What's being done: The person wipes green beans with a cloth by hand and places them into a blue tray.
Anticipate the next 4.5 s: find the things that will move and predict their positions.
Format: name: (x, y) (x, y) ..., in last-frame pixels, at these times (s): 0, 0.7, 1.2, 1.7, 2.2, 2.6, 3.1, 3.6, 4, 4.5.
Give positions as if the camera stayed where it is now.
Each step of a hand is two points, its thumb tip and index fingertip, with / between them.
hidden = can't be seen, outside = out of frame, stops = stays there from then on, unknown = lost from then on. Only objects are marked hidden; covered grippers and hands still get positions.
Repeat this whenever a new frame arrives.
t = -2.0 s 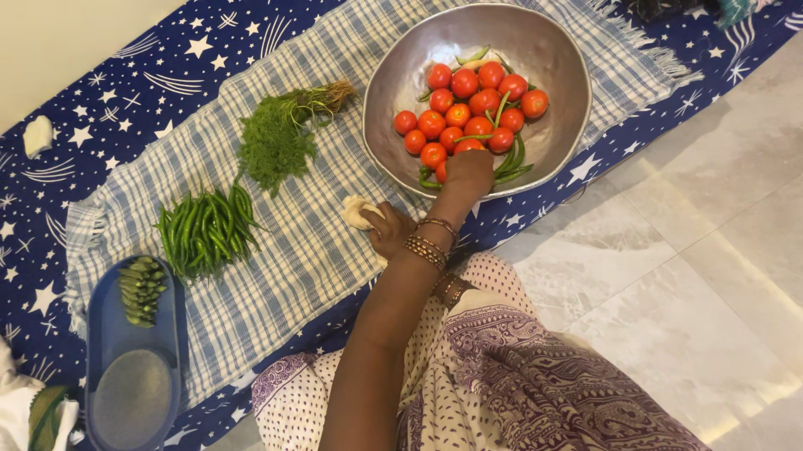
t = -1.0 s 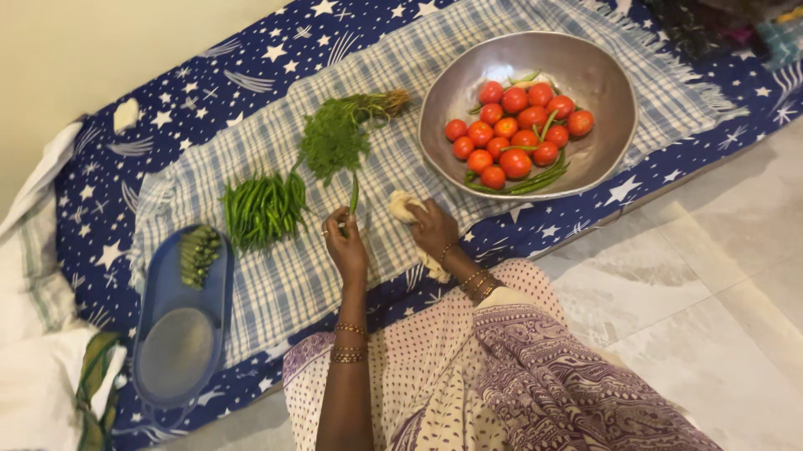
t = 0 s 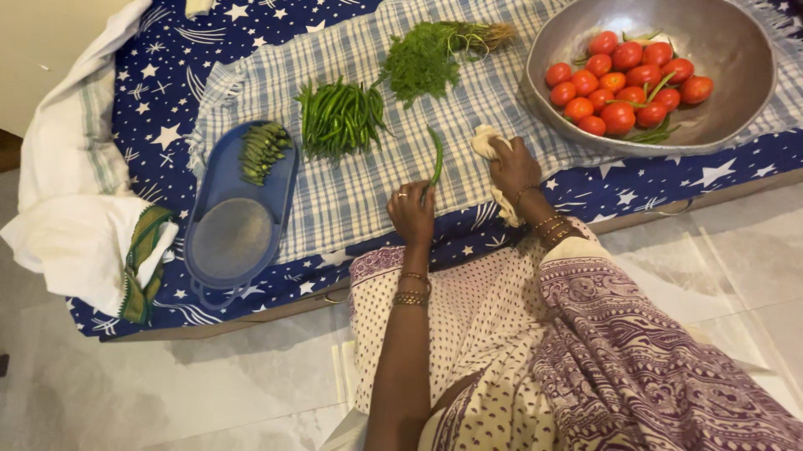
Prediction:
small cream wiping cloth: (488, 145) (501, 169) (495, 171) (431, 177) (440, 125) (442, 140) (432, 179) (473, 119) (453, 126) (418, 171)
long curved green bean: (438, 158) (445, 161) (452, 163) (455, 149) (449, 172) (449, 179) (456, 149) (436, 154) (430, 160) (430, 144)
right hand: (497, 162)/(491, 143) (525, 140)/(518, 136) (498, 167)/(503, 160) (447, 199)/(432, 177) (451, 141)/(445, 126) (457, 170)/(444, 147) (446, 193)/(436, 184) (480, 147)/(481, 124) (459, 153)/(451, 133) (429, 193)/(418, 181)

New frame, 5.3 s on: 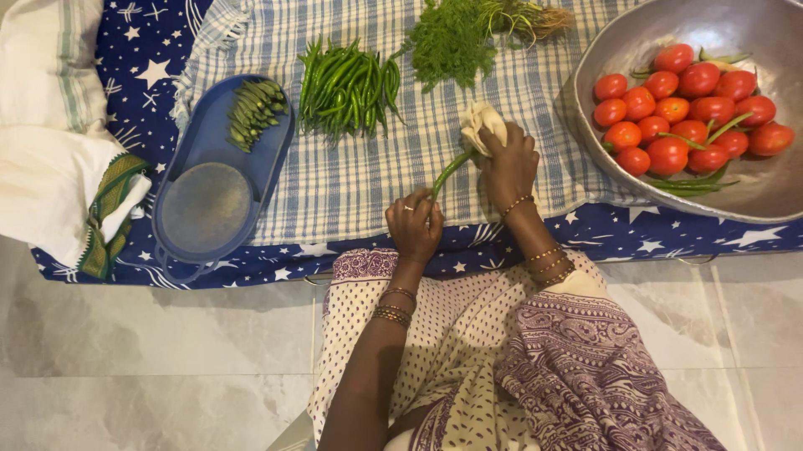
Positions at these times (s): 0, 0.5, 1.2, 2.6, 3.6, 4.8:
small cream wiping cloth: (483, 127) (445, 158) (494, 135) (454, 160) (475, 160) (455, 168)
long curved green bean: (450, 168) (441, 187) (455, 170) stops
left hand: (434, 205)/(432, 206) (434, 204)/(432, 197) stops
right hand: (481, 158)/(480, 132) (452, 182)/(443, 165) (498, 160)/(497, 136) (461, 184)/(457, 163) (483, 173)/(480, 158) (458, 192)/(457, 176)

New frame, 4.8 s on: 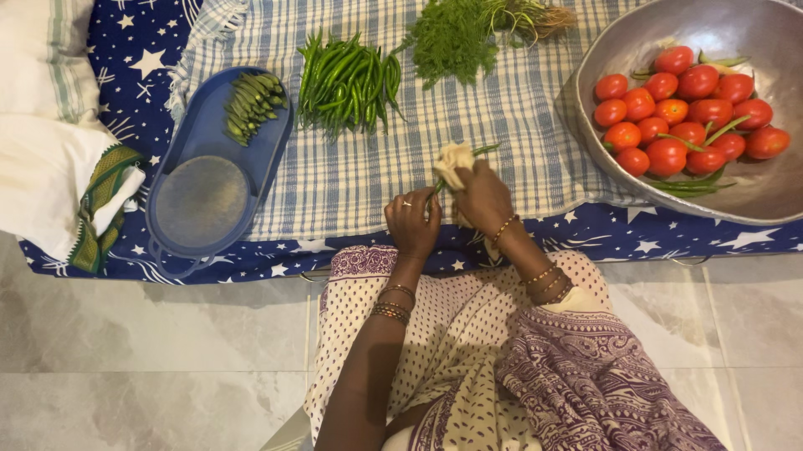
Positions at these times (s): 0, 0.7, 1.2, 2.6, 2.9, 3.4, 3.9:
small cream wiping cloth: (454, 164) (491, 142) (481, 144) (480, 143) (427, 177) (498, 138) (426, 178)
long curved green bean: (455, 167) (456, 166) (448, 169) (453, 176) (475, 166) (462, 172) (476, 168)
right hand: (457, 189)/(457, 173) (487, 163)/(494, 145) (476, 169)/(482, 148) (485, 172)/(481, 146) (444, 200)/(434, 179) (500, 165)/(501, 140) (445, 202)/(430, 179)

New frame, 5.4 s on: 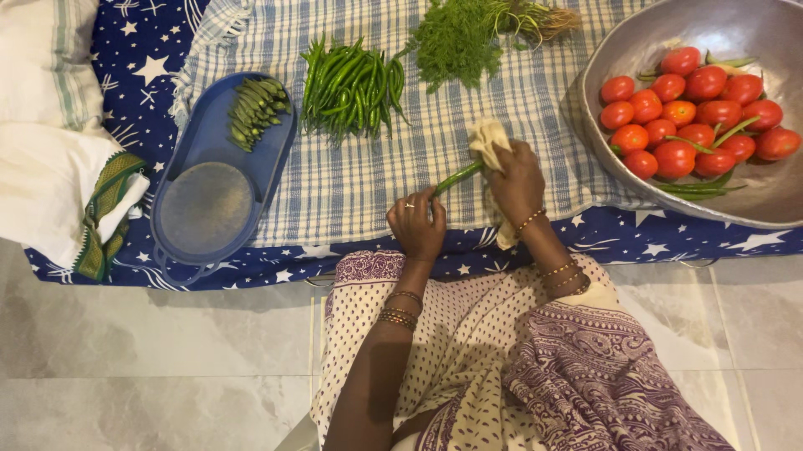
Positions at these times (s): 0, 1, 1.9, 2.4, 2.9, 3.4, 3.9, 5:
small cream wiping cloth: (489, 144) (500, 140) (433, 173) (489, 146) (500, 143) (497, 142) (467, 155) (463, 159)
long curved green bean: (459, 175) (463, 174) (473, 159) (457, 172) (464, 169) (465, 170) (454, 179) (452, 185)
left hand: (436, 199)/(433, 189) (437, 197)/(432, 188) (442, 202)/(430, 192) (439, 201)/(435, 194) (452, 210)/(448, 198) (454, 209)/(453, 197) (445, 201)/(444, 196) (448, 202)/(442, 204)
right hand: (498, 169)/(497, 145) (498, 163)/(503, 141) (443, 198)/(437, 177) (491, 171)/(492, 152) (504, 166)/(504, 147) (505, 165)/(503, 147) (477, 178)/(470, 160) (473, 180)/(472, 161)

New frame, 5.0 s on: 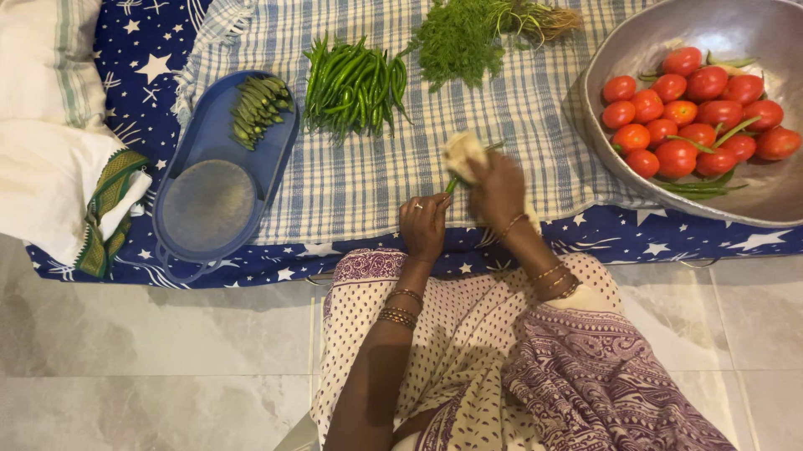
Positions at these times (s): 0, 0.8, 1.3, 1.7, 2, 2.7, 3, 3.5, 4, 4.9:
small cream wiping cloth: (464, 157) (511, 160) (507, 162) (501, 160) (504, 162) (503, 166) stops
long curved green bean: (453, 183) (468, 163) (467, 162) (465, 168) (446, 165) (285, 71) (301, 91) (305, 92) (308, 93) (311, 96)
left hand: (449, 200)/(443, 201) (444, 204)/(445, 193) (449, 194)/(445, 192) (449, 201)/(441, 189) (423, 202)/(425, 193) (292, 122)/(283, 115) (302, 123)/(294, 114) (304, 124)/(298, 118) (308, 129)/(303, 121) (310, 134)/(303, 123)
right hand: (474, 177)/(472, 159) (514, 162)/(514, 141) (511, 162)/(514, 141) (505, 163)/(511, 143) (506, 163)/(512, 144) (505, 165)/(510, 150) stops

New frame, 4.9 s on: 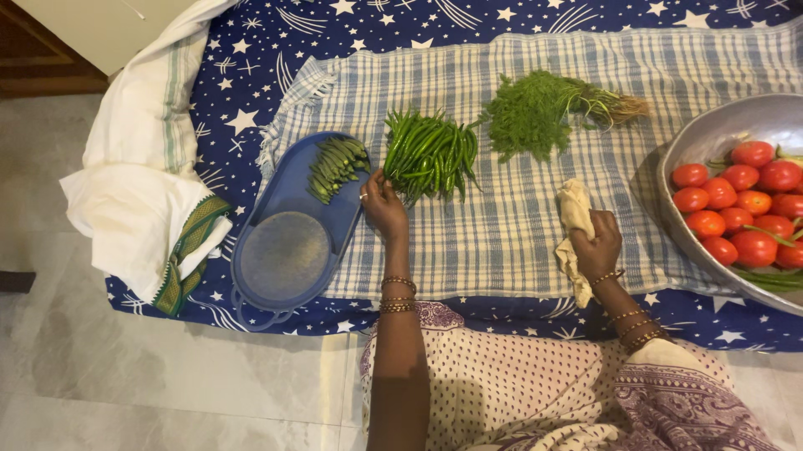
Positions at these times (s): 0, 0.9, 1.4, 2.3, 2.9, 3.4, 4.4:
small cream wiping cloth: (573, 231) (561, 224) (574, 205) (582, 209) (569, 204) (575, 222) (586, 224)
short hooked green bean: (712, 242) (712, 242) (712, 242) (689, 260) (732, 227) (542, 246) (527, 241)
left hand: (388, 183)/(382, 172) (540, 203)/(542, 193) (719, 223)/(721, 209) (685, 224)/(682, 225) (706, 205)/(704, 193) (531, 238)/(527, 236) (540, 267)/(516, 234)

